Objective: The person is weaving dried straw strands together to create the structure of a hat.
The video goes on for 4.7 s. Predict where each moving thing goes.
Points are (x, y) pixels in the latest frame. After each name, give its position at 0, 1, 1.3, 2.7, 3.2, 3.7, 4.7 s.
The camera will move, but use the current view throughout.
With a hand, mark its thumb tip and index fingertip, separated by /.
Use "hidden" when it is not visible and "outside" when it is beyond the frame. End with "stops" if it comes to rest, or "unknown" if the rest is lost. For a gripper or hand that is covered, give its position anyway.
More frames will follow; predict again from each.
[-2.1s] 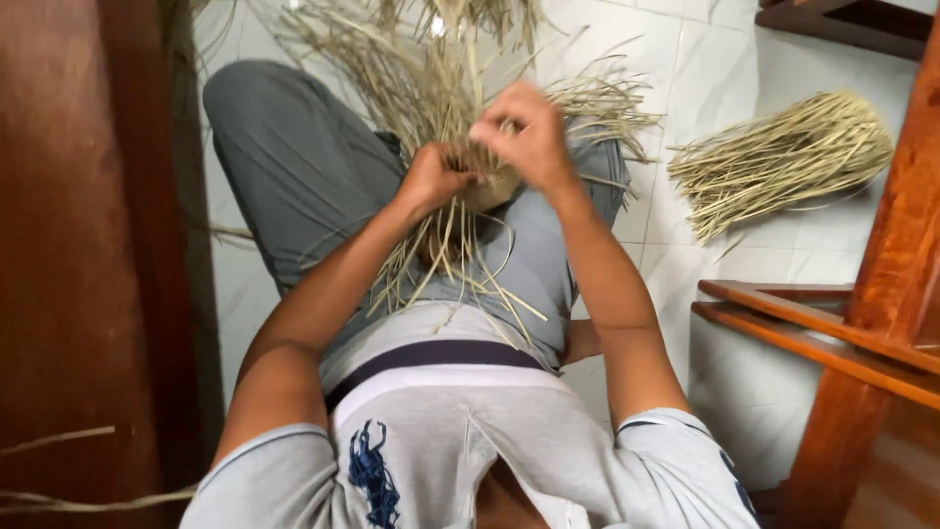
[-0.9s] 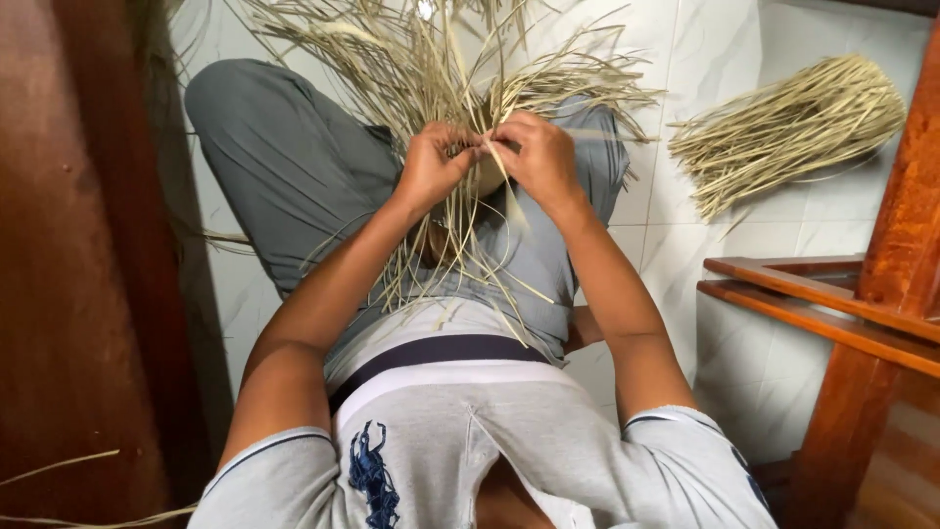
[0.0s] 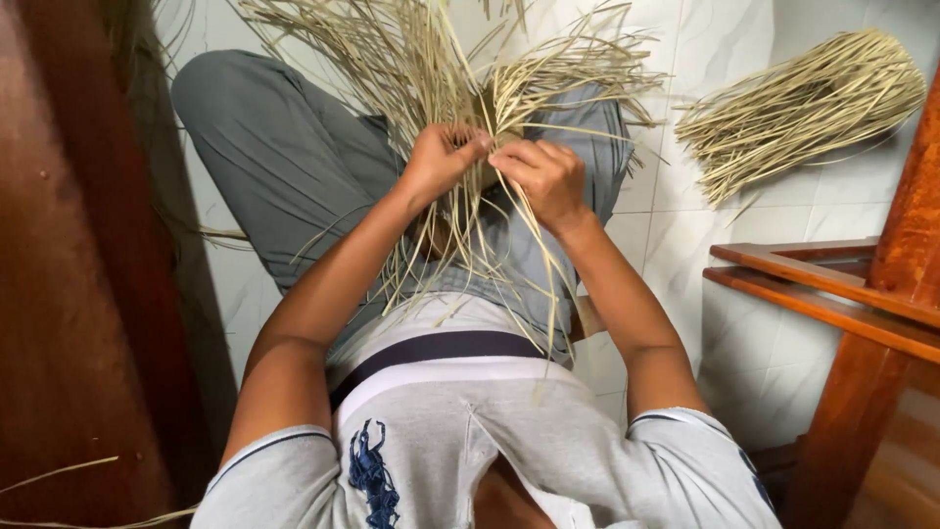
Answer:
left hand: (480, 142)/(485, 146) (484, 148)/(487, 142) (481, 157)/(486, 151) (496, 149)/(494, 139) (501, 138)/(487, 117) (439, 127)/(438, 121) (460, 143)/(449, 168)
right hand: (492, 163)/(496, 164) (509, 144)/(503, 155) (502, 95)/(509, 109) (515, 130)/(523, 136) (490, 148)/(478, 153) (520, 141)/(531, 161) (503, 162)/(500, 184)

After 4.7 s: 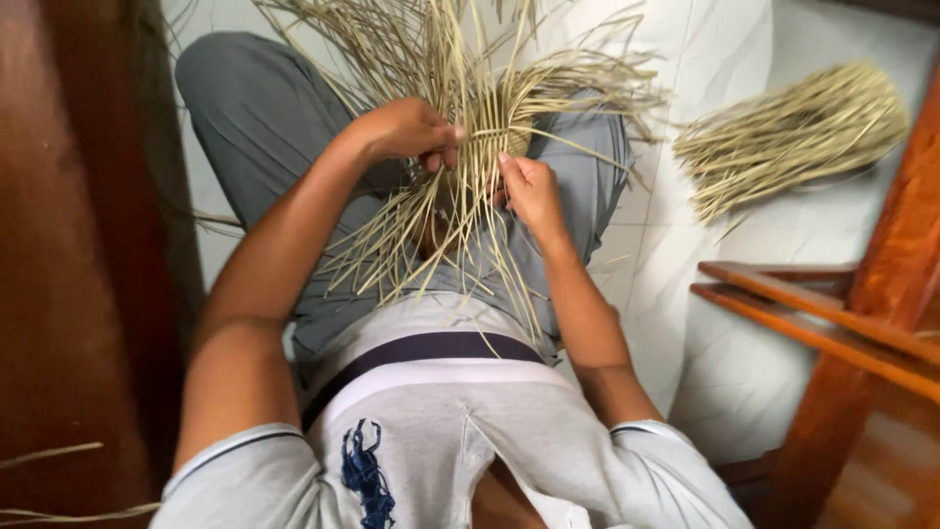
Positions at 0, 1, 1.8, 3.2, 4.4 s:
left hand: (463, 136)/(450, 160) (463, 149)/(462, 149) (446, 128)/(448, 124) (437, 129)/(441, 127) (446, 149)/(439, 140)
right hand: (504, 159)/(499, 181) (481, 160)/(481, 169) (474, 139)/(472, 111) (487, 93)/(517, 49) (440, 133)/(453, 136)

